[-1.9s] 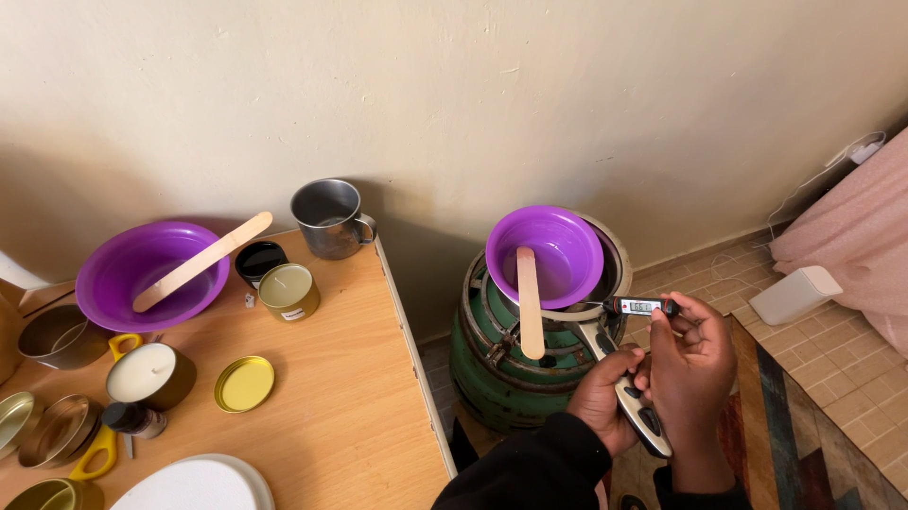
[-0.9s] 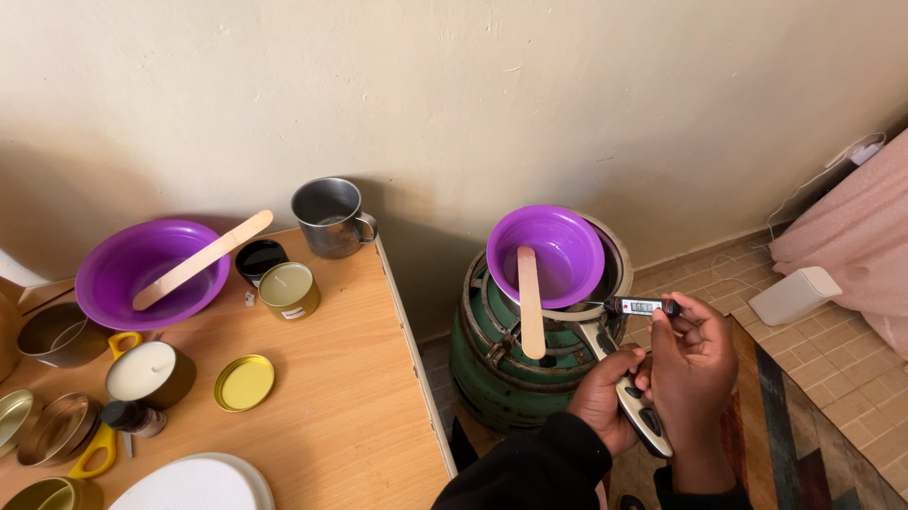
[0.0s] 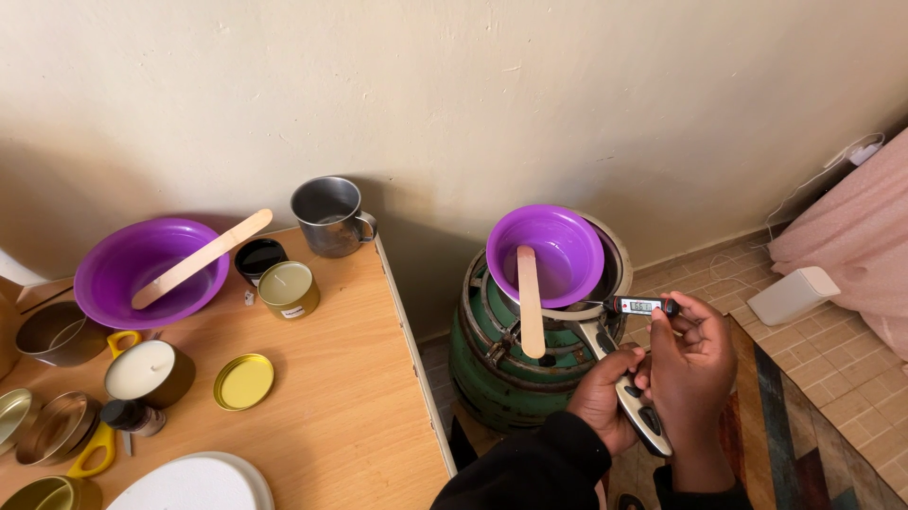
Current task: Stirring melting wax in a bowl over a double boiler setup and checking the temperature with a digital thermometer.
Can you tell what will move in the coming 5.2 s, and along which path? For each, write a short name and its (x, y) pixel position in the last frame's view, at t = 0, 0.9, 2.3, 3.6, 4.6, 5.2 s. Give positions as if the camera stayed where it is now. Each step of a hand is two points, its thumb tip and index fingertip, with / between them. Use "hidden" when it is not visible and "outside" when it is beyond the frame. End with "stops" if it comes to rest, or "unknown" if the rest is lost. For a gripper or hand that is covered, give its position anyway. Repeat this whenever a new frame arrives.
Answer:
left hand: (644, 350)/(633, 380) (645, 350)/(632, 378) (645, 349)/(633, 379) (645, 348)/(635, 381) (474, 324)/(477, 333) (492, 264)/(489, 264)

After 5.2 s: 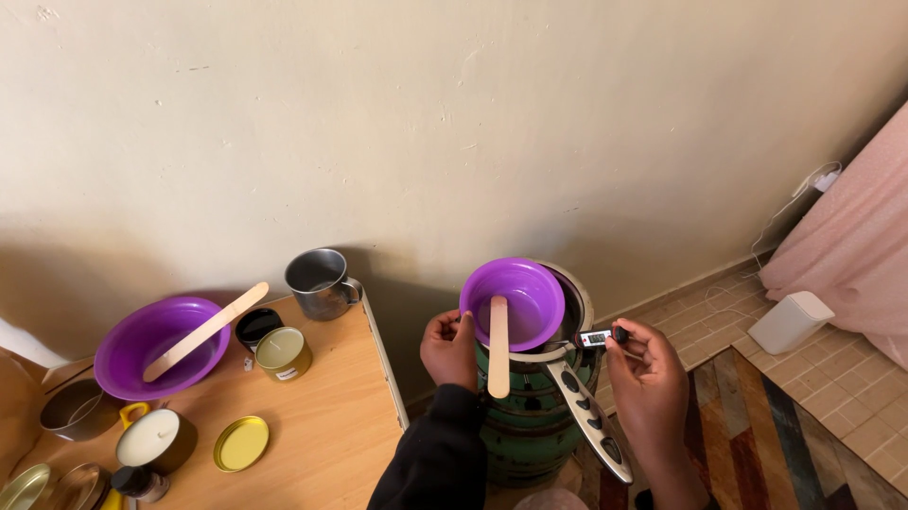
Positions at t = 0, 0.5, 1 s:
left hand: (466, 316)/(463, 315) (475, 316)/(462, 349) (471, 317)/(462, 349)

